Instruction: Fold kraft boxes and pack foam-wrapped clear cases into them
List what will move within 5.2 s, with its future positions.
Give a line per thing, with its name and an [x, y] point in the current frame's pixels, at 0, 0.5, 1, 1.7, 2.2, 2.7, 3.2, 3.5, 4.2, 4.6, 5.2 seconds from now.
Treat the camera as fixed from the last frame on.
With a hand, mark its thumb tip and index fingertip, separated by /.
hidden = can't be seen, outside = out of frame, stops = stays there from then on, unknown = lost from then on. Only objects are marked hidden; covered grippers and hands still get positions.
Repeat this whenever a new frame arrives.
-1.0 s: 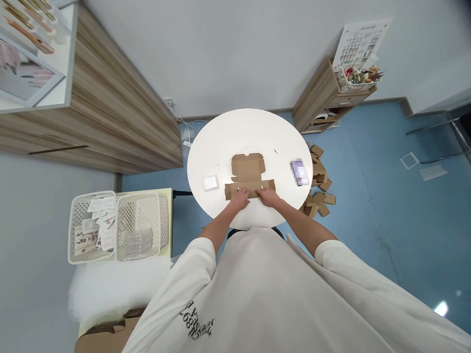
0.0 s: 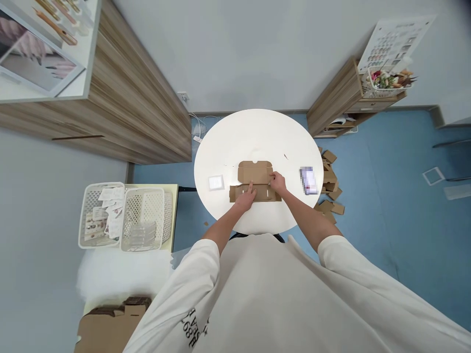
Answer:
left hand: [250, 201]/[256, 192] [251, 203]/[256, 195] [235, 202]/[235, 188] [243, 202]/[246, 191] [246, 204]/[248, 196] [245, 201]/[247, 197] [244, 201]/[244, 200] [249, 204]/[246, 198] [246, 204]/[248, 186] stops
right hand: [273, 180]/[270, 175] [259, 201]/[261, 184] [259, 202]/[261, 183] [259, 202]/[261, 184] [259, 202]/[261, 184] [259, 202]/[261, 183] [259, 203]/[261, 183] [259, 202]/[261, 183] [269, 200]/[271, 185] [275, 201]/[279, 191] [265, 203]/[266, 196]

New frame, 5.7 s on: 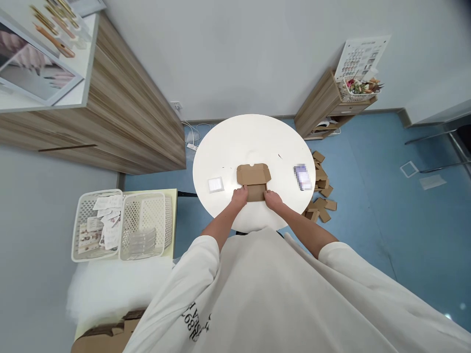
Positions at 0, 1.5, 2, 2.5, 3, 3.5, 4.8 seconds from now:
foam-wrapped clear case: [216, 184] [216, 185] [231, 179] [245, 185] [258, 191] stops
left hand: [244, 203]/[246, 185] [216, 188]/[210, 188] [229, 184]/[227, 181] unknown
right hand: [268, 199]/[265, 197] [262, 201]/[259, 185] [263, 200]/[261, 186] [264, 200]/[262, 187] [263, 200]/[262, 187] [264, 191]/[267, 180] [278, 170]/[268, 174]

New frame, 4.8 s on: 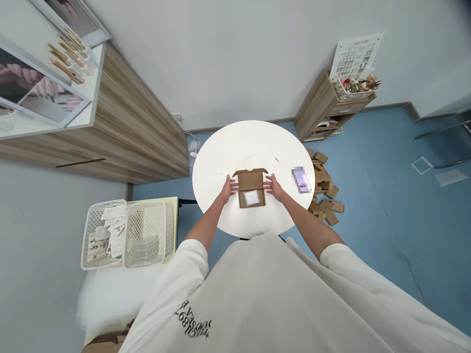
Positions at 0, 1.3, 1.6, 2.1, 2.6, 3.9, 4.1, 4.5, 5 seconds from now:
left hand: [228, 175]/[237, 181] [242, 211]/[242, 197] [242, 200]/[238, 187] [239, 189]/[239, 183] [239, 189]/[241, 182] [239, 199]/[240, 187] [239, 205]/[241, 195] [239, 216]/[243, 206] [243, 216]/[243, 204]
right hand: [273, 174]/[264, 178] [264, 205]/[262, 196] [266, 197]/[264, 186] [266, 188]/[263, 180] [265, 187]/[263, 179] [263, 196]/[263, 185] [263, 200]/[263, 192] [265, 210]/[263, 202] [263, 210]/[260, 204]

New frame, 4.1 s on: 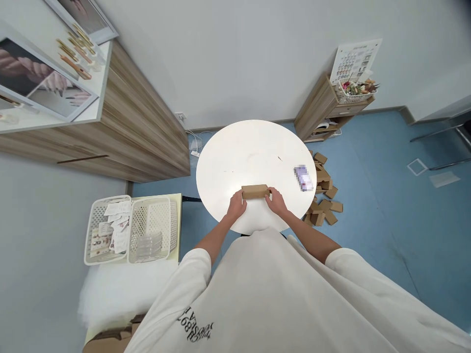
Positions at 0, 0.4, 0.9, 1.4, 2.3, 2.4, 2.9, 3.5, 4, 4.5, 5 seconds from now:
kraft cardboard mailer box: [255, 191] [255, 195] [257, 194] [263, 188] [309, 182] [314, 181] [325, 177] [325, 177] [325, 177] [325, 177] hidden
left hand: [244, 201]/[245, 191] [243, 212]/[247, 202] [247, 212]/[247, 201] [260, 210]/[261, 199] [337, 202]/[337, 193] [345, 201]/[344, 192] [353, 195]/[352, 185] [344, 194]/[344, 185] [318, 198]/[319, 187] [281, 210]/[281, 199] [245, 222]/[244, 210]
right hand: [267, 196]/[267, 189] [269, 206]/[266, 199] [266, 207]/[264, 201] [279, 204]/[277, 198] [357, 199]/[351, 195] [365, 197]/[360, 192] [368, 193]/[367, 186] [355, 194]/[352, 187] [330, 194]/[324, 186] [292, 202]/[287, 195] [258, 213]/[253, 206]

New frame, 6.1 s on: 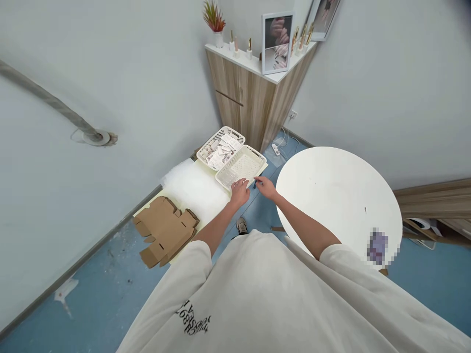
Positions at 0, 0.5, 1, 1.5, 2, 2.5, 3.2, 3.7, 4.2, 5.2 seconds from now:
clear hinged plastic case: hidden hidden hidden hidden [239, 170] [292, 181] [334, 224] stops
left hand: [247, 190]/[251, 181] [232, 182]/[235, 171] [230, 182]/[234, 173] [229, 182]/[234, 173] [233, 178]/[237, 169] [286, 188]/[289, 175] [327, 230]/[328, 220] [325, 230]/[325, 222] [325, 229]/[323, 220] [325, 230]/[327, 222]
right hand: [258, 184]/[253, 178] [239, 175]/[236, 173] [236, 173]/[235, 172] [238, 169]/[235, 166] [244, 164]/[243, 163] [299, 181]/[296, 181] [337, 229]/[335, 222] [340, 237]/[337, 229] [335, 233]/[332, 223] [330, 237]/[329, 227]

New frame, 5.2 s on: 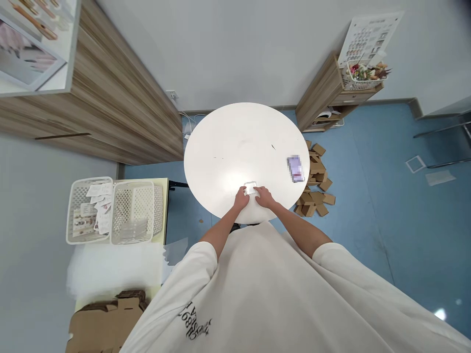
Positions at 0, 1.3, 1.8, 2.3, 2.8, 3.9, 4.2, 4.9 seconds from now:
clear hinged plastic case: [250, 188] [249, 187] [250, 186] [249, 187] [249, 185] [248, 176] stops
left hand: [248, 197]/[247, 188] [245, 188]/[245, 186] [245, 186]/[245, 184] [245, 194]/[240, 184] [246, 198]/[242, 189] [223, 196]/[222, 189] [197, 202]/[196, 195] [99, 220]/[99, 214]
right hand: [257, 198]/[254, 188] [256, 186]/[252, 187] [256, 188]/[252, 188] [257, 185]/[253, 182] [259, 192]/[255, 189] [240, 184]/[234, 182] [208, 190]/[203, 189] [116, 209]/[112, 209]

